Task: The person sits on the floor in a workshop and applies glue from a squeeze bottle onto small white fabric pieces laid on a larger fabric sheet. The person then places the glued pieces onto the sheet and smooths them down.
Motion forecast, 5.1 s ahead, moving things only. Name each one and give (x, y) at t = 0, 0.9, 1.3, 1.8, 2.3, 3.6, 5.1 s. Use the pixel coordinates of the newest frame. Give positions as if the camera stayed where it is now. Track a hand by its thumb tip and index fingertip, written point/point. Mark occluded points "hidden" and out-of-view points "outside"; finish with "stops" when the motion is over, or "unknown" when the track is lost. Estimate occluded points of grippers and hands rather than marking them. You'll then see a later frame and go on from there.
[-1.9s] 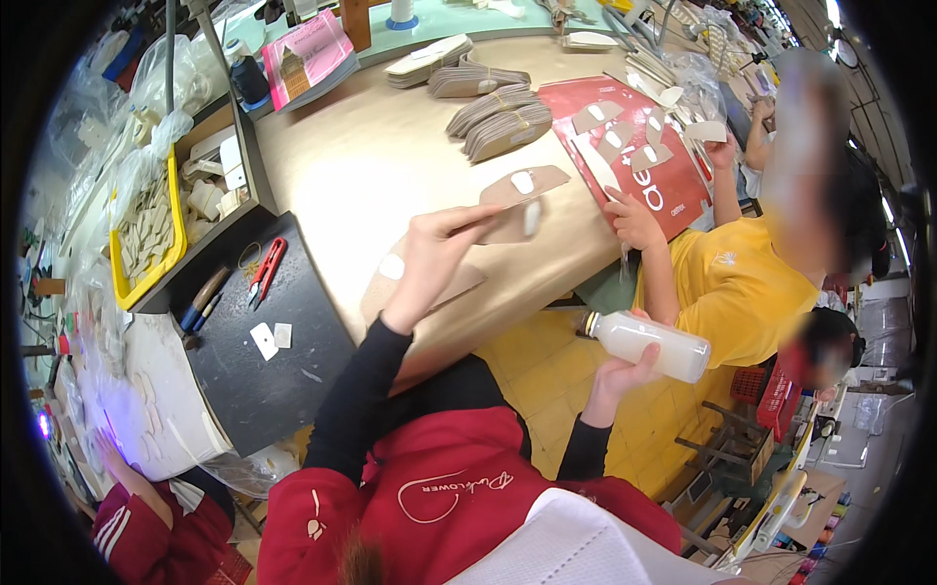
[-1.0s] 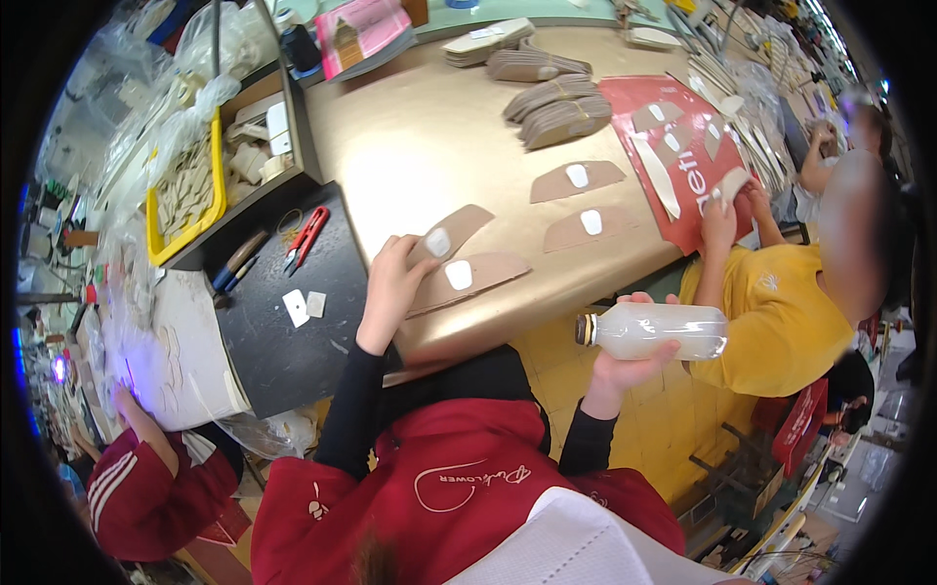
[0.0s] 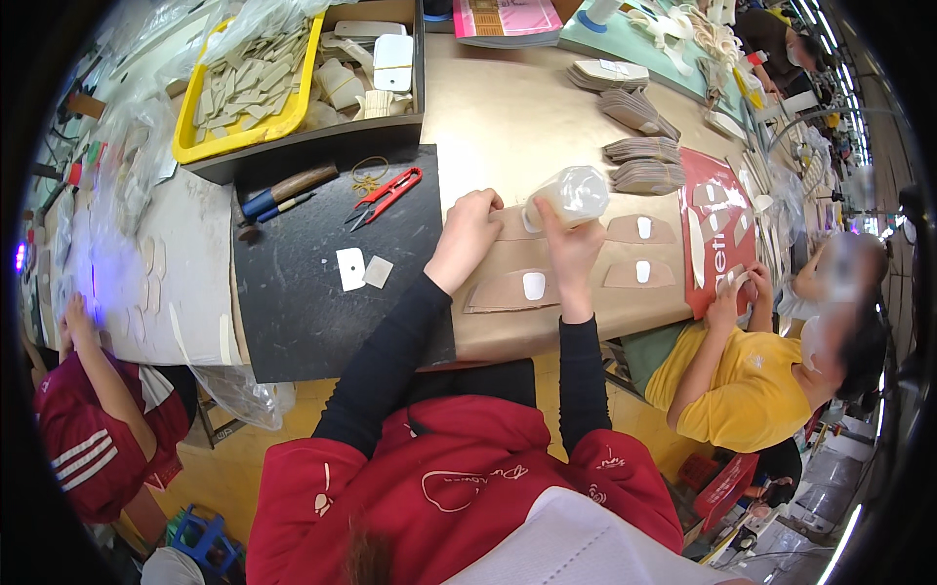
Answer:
translucent glue squeeze bottle: (568, 199) (574, 220) (571, 226) (590, 212) (574, 219) (675, 357) (666, 390)
tan fabric piece with white patch: (517, 222) (518, 222) (528, 221) (529, 220) (524, 221) (528, 221) (548, 156)
left hand: (494, 222)/(496, 212) (494, 220)/(494, 211) (496, 220)/(495, 205) (514, 225)/(510, 215) (509, 222)/(507, 217) (278, 274)/(221, 262) (526, 187)/(512, 145)
right hand: (540, 200)/(558, 195) (541, 217)/(563, 210) (549, 218)/(573, 211) (558, 209)/(575, 203) (541, 219)/(560, 209) (688, 366)/(687, 328) (676, 399)/(677, 363)

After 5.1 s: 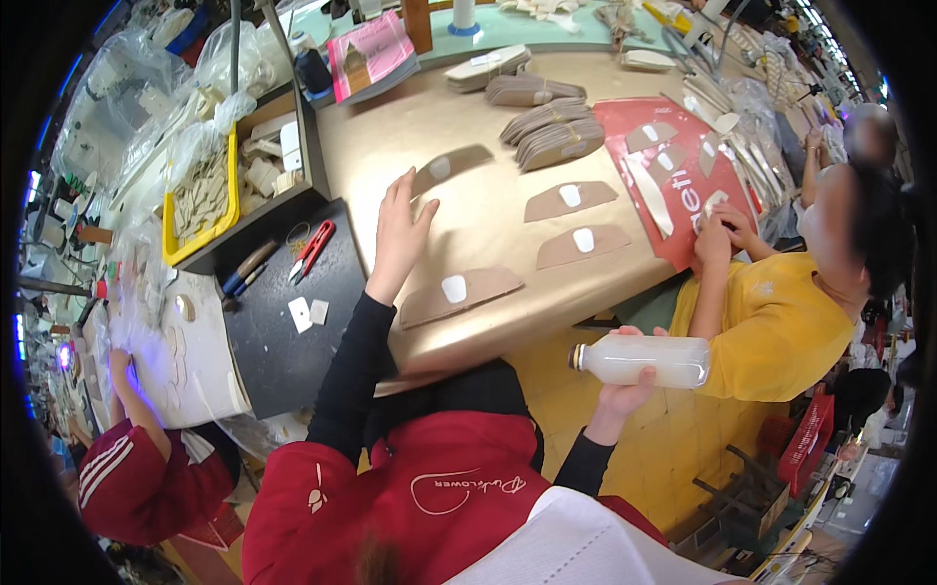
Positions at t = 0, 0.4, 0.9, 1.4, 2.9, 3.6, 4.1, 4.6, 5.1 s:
translucent glue squeeze bottle: (644, 360) (626, 349) (607, 340) (518, 213) (496, 226) (470, 212) (572, 243) (580, 278) (538, 291)
tan fabric piece with white patch: (457, 292) (457, 292) (473, 290) (459, 239) (459, 243) (449, 248) (453, 218) (447, 212) (438, 214)
left hand: (433, 204)/(409, 172) (428, 291)/(417, 259) (436, 298)/(440, 280) (429, 248)/(428, 237) (431, 252)/(432, 245) (429, 252)/(432, 246) (417, 232)/(416, 222) (410, 216)/(402, 211) (407, 190)/(401, 183)
right hand: (651, 366)/(657, 326) (631, 358)/(640, 311) (612, 351)/(621, 297) (491, 216)/(506, 201) (463, 233)/(482, 218) (443, 228)/(464, 213) (542, 237)/(577, 208) (599, 281)/(578, 245) (539, 301)/(532, 262)

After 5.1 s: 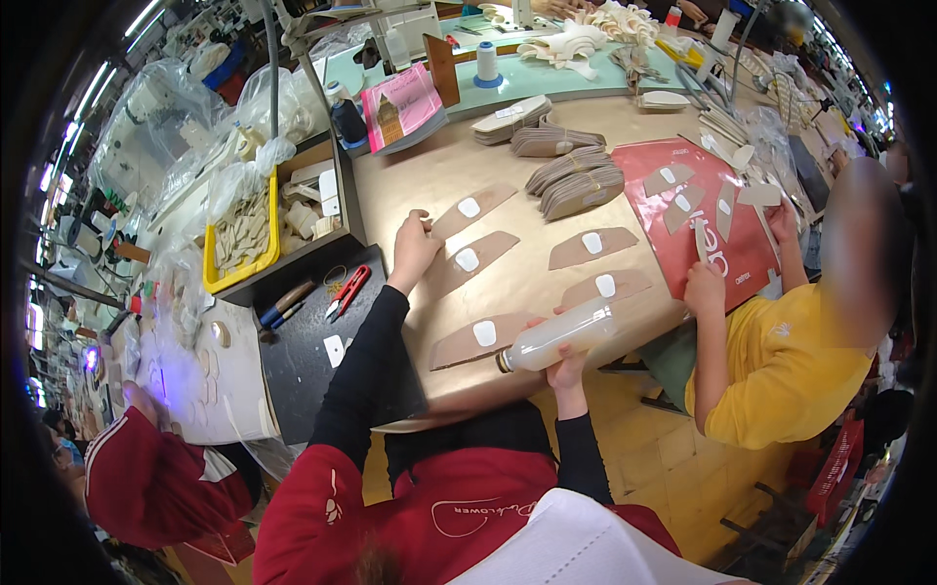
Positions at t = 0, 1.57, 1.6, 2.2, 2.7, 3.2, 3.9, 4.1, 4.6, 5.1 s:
translucent glue squeeze bottle: (561, 335) (553, 343) (554, 342) (554, 339) (558, 311) (554, 301) (606, 301) (519, 256) (520, 258) (507, 279)
tan fabric piece with white patch: (470, 209) (458, 185) stops
tan fabric piece with white patch: (468, 262) (462, 216) (462, 216) (462, 208) stops
tan fabric piece with white patch: (485, 336) (485, 336) (485, 336) (485, 336) (485, 336) (492, 335) (476, 290) (476, 293) (480, 293) (472, 297)
left hand: (439, 238)/(433, 231) (426, 238)/(422, 220) (426, 236)/(423, 218) (440, 263)/(433, 242) (466, 356)/(457, 335) (471, 354)/(464, 339) (448, 292)/(446, 279) (452, 299)/(450, 286) stops
right hand: (561, 345)/(556, 308) (549, 350)/(551, 315) (548, 350)/(551, 315) (550, 346)/(555, 311) (532, 312)/(559, 287) (528, 310)/(553, 282) (596, 293)/(616, 267) (499, 263)/(515, 252) (489, 268)/(508, 259) (482, 282)/(500, 272)

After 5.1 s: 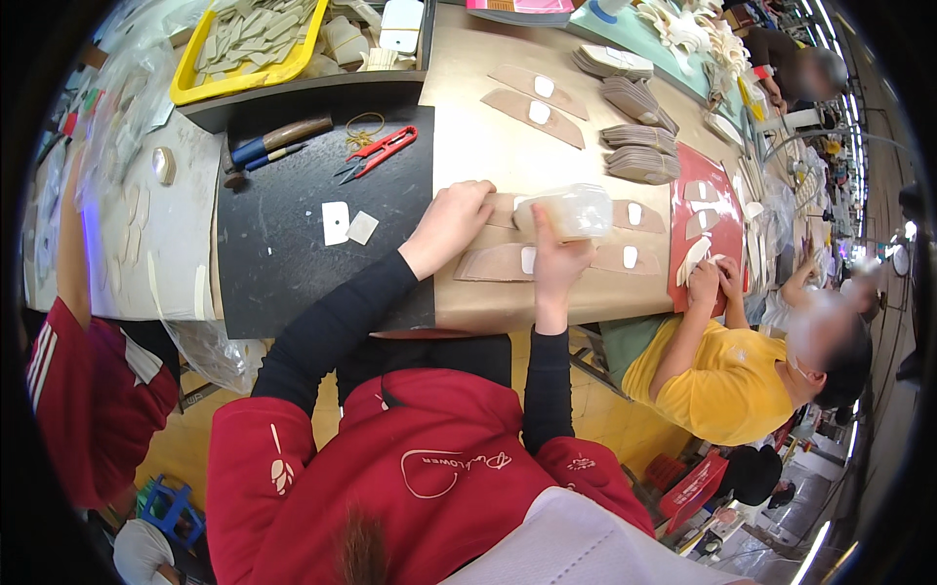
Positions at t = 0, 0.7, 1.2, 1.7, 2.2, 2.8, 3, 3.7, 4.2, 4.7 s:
translucent glue squeeze bottle: (567, 214) (566, 197) (647, 299) (639, 355) (625, 347) (624, 354) (623, 354) (624, 355) (636, 355) (640, 353)
tan fabric piece with white patch: (511, 211) (508, 209) (523, 195) (522, 140) (535, 145) stops
left hand: (488, 206)/(489, 194) (488, 205)/(489, 196) (486, 184)/(487, 171) (488, 126)/(484, 108) (775, 527)/(698, 562) outside/(651, 581) outside/(645, 583) outside/(635, 577) (473, 296)/(524, 301) (496, 270)/(504, 242)
right hand: (540, 205)/(560, 203) (535, 193)/(556, 190) (662, 298)/(663, 281) (652, 357)/(649, 334) (636, 351)/(635, 327) (633, 357)/(635, 332) (635, 359)/(634, 330) (641, 361)/(638, 331) (652, 362)/(648, 330) (658, 358)/(655, 331)

